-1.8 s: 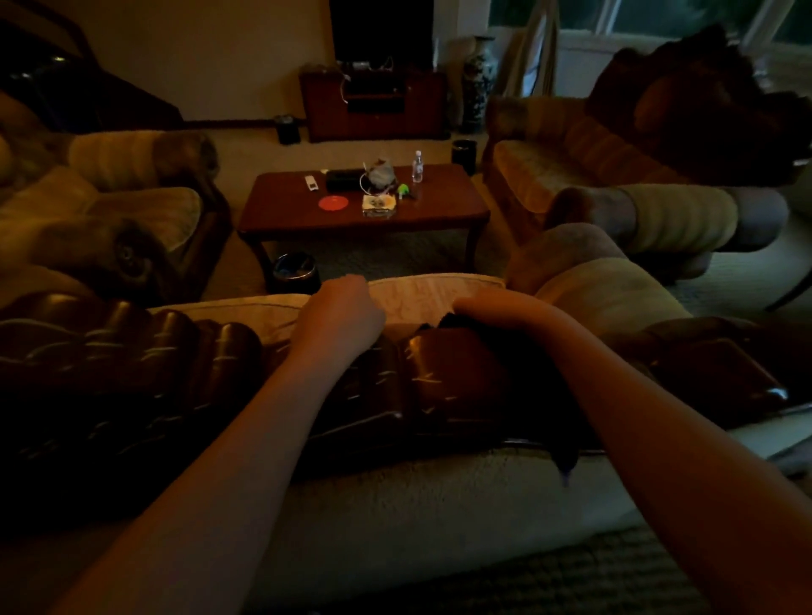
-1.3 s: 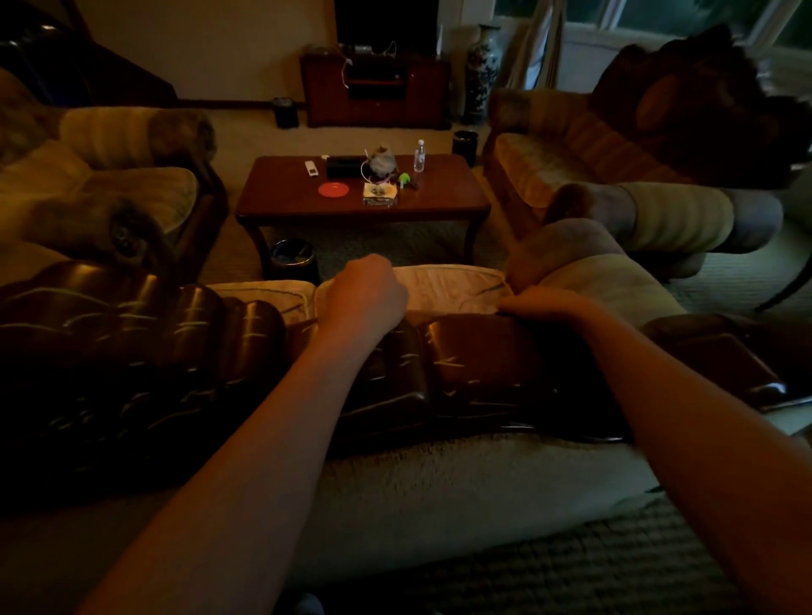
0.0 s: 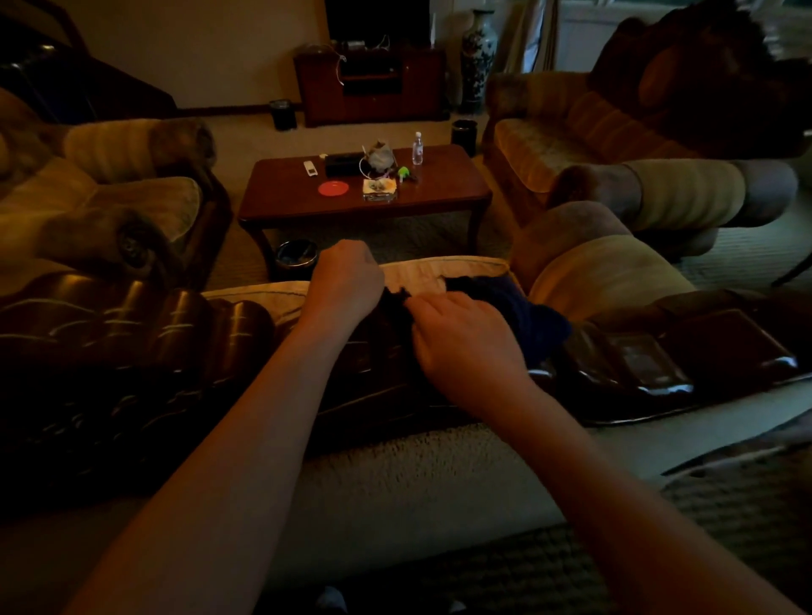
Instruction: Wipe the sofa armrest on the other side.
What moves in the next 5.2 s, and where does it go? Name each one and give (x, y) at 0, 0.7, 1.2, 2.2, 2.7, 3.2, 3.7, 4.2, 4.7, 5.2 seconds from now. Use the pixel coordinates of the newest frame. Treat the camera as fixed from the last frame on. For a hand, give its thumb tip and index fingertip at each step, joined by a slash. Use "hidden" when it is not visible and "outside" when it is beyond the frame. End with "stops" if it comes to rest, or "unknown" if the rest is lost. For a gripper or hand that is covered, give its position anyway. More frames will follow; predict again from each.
dark blue cleaning cloth: (501, 317) (524, 335) (563, 335) (450, 403) (493, 442) (510, 428) (535, 435) (532, 438) (518, 450) (410, 389)
left hand: (361, 268)/(378, 277) (371, 264)/(388, 274) (370, 269)/(381, 279) (443, 312)/(462, 285) (441, 306)/(444, 309) (441, 307)/(441, 311) (442, 306)/(440, 313) (442, 304)/(439, 315) (440, 304)/(439, 312) (394, 246)/(396, 257)
right hand: (413, 325)/(409, 308) (470, 290)/(471, 309) (478, 288)/(468, 289) (531, 344)/(532, 322) (590, 390)/(616, 379) (581, 370)/(608, 357) (623, 415)/(627, 402) (576, 431)/(572, 417) (559, 425)/(545, 409) (380, 293)/(380, 285)

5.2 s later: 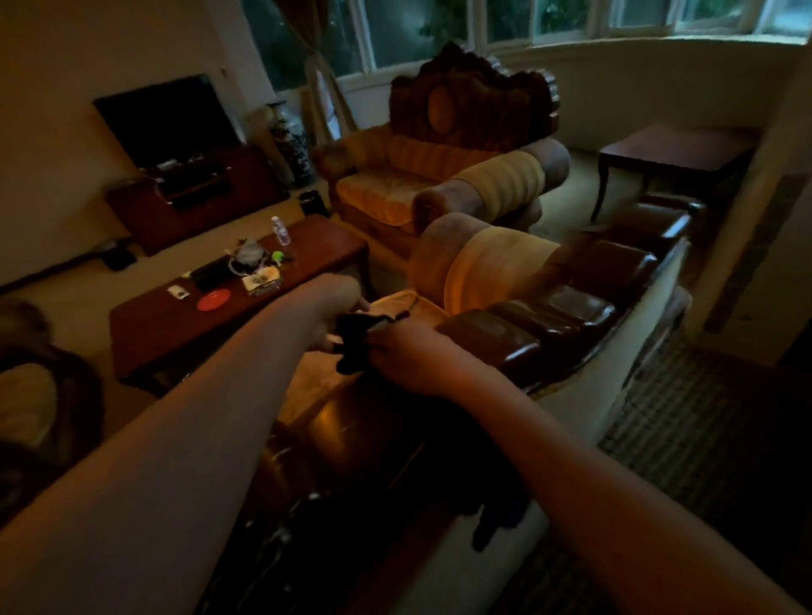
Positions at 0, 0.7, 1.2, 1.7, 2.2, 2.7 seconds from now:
dark blue cleaning cloth: (438, 425) (389, 424) (390, 418) (426, 424) (445, 450) (430, 460)
left hand: (358, 308)/(367, 317) (247, 402)/(254, 423) (252, 405)/(260, 422) (249, 400)/(256, 412) stops
right hand: (369, 354)/(360, 349) (263, 406)/(274, 415) (262, 396)/(265, 413) (298, 408)/(320, 427) (312, 406)/(311, 417) (336, 429)/(310, 431)

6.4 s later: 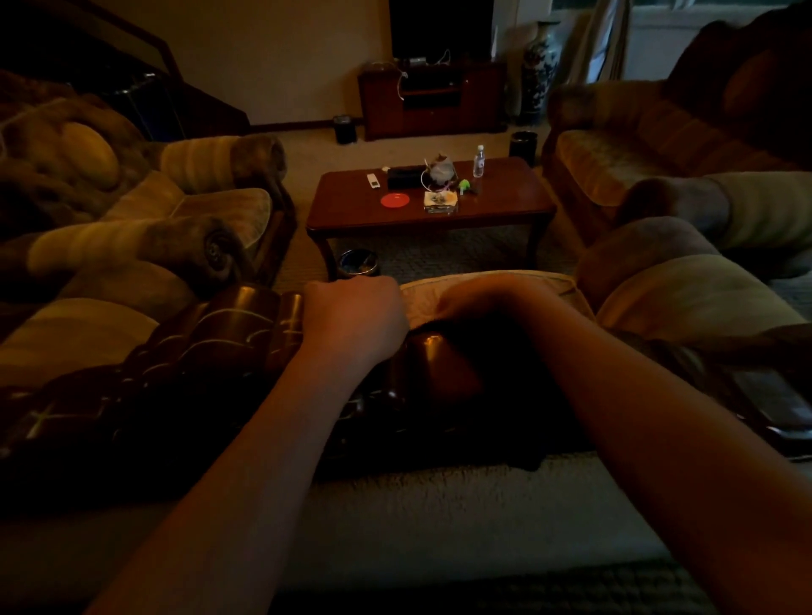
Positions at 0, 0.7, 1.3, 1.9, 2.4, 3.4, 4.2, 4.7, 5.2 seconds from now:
dark blue cleaning cloth: (507, 368) (514, 389) (547, 391) (554, 396) (534, 424) (497, 402) (398, 420) (416, 399) (422, 397)
left hand: (387, 297)/(388, 305) (502, 347)/(507, 332) (504, 345)/(512, 341) (492, 361)/(512, 357) (497, 368)/(513, 368) (465, 298)/(464, 289) (340, 267)/(326, 293) (332, 274)/(312, 298) (325, 267)/(310, 291)
right hand: (434, 316)/(435, 316) (508, 295)/(511, 307) (605, 376)/(602, 356) (556, 420)/(607, 411) (500, 416)/(548, 404) (512, 373)/(509, 348) (356, 287)/(343, 311) (356, 285)/(334, 314) (355, 288)/(362, 279)

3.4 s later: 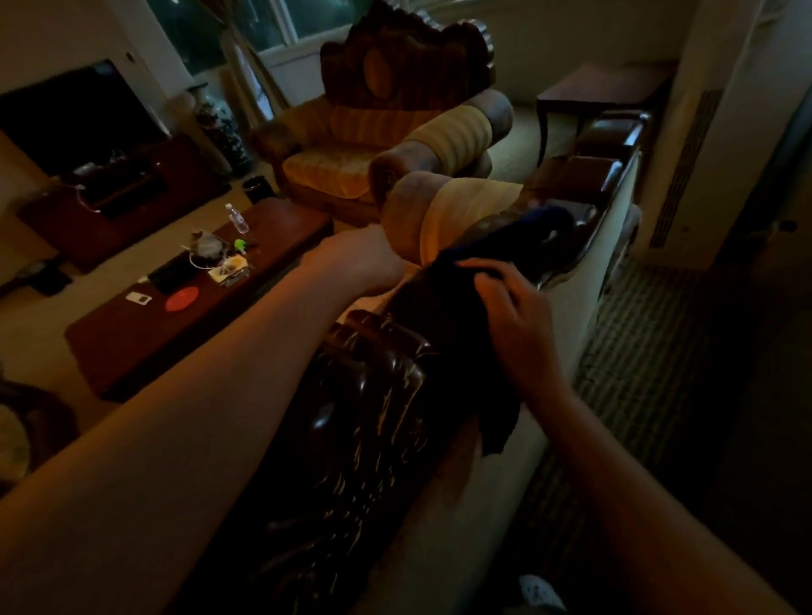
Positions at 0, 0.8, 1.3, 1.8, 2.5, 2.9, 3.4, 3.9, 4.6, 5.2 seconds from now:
dark blue cleaning cloth: (482, 304) (440, 372) (436, 349) (429, 354) (356, 388) (421, 349) (404, 372) (420, 367) (354, 375) (397, 360)
left hand: (394, 261)/(381, 261) (277, 305)/(279, 341) (273, 318)/(272, 353) (260, 318)/(261, 352) (197, 302)/(232, 301) (186, 317)/(227, 321) (147, 318)/(193, 307) (171, 318)/(198, 310) (186, 318)/(221, 307) (98, 324)/(161, 311)
right hand: (476, 275)/(457, 263) (316, 302)/(313, 340) (305, 310)/(306, 349) (303, 315)/(293, 312) (317, 369)/(275, 359) (287, 317)/(310, 339) (276, 325)/(247, 346) (340, 325)/(303, 336) (330, 361)/(280, 367) (242, 342)/(232, 373)

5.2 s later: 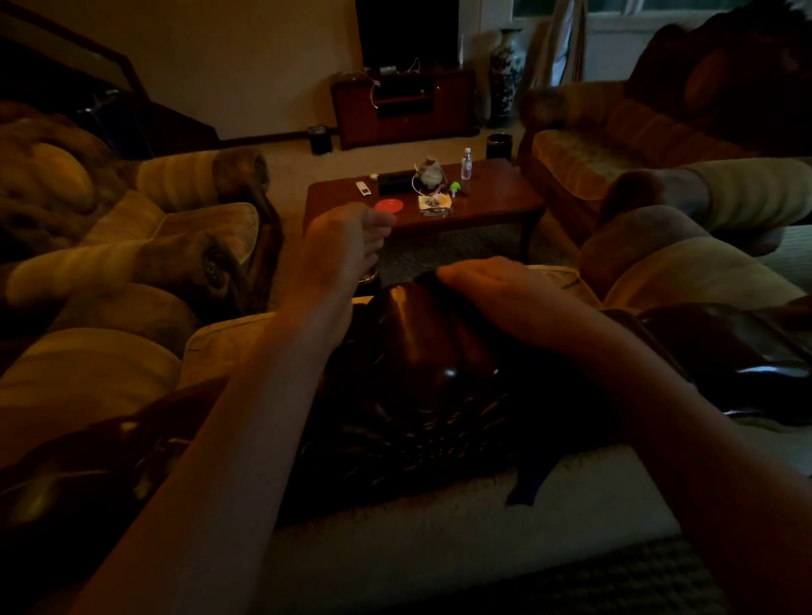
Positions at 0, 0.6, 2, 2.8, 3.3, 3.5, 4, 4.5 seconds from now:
dark blue cleaning cloth: (539, 368) (480, 368) (356, 325) (318, 368) (333, 369) (324, 357) (308, 385) (331, 360)
left hand: (362, 204)/(400, 217) (299, 268)/(331, 285) (261, 276)/(300, 280) (268, 287)/(305, 303) (290, 246)/(318, 264) (310, 231)/(335, 257) (316, 248)/(340, 266) (272, 237)/(301, 237)
right hand: (435, 273)/(413, 289) (419, 315)/(391, 287) (247, 363)/(276, 386) (205, 425)/(240, 382) (241, 389)/(262, 381) (246, 413)/(261, 406) (260, 433)/(273, 428) (294, 387)/(327, 347)

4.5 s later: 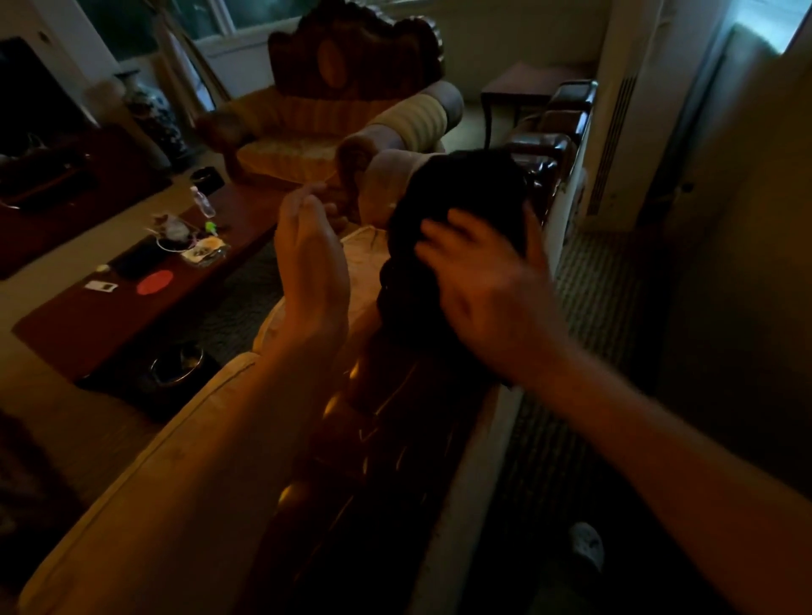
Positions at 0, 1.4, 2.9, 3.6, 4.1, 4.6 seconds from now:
dark blue cleaning cloth: (450, 235) (522, 250) (552, 269) (560, 291) (593, 172) (704, 199)
left hand: (306, 199)/(330, 185) (489, 133)/(500, 120) (524, 127)/(520, 136) (528, 124)/(523, 130) (549, 162)/(539, 164) (679, 194)/(679, 186)
right hand: (441, 276)/(424, 245) (485, 142)/(472, 155) (544, 225)/(515, 221) (519, 258)/(494, 255) (671, 110)/(627, 112) (804, 93)/(792, 86)

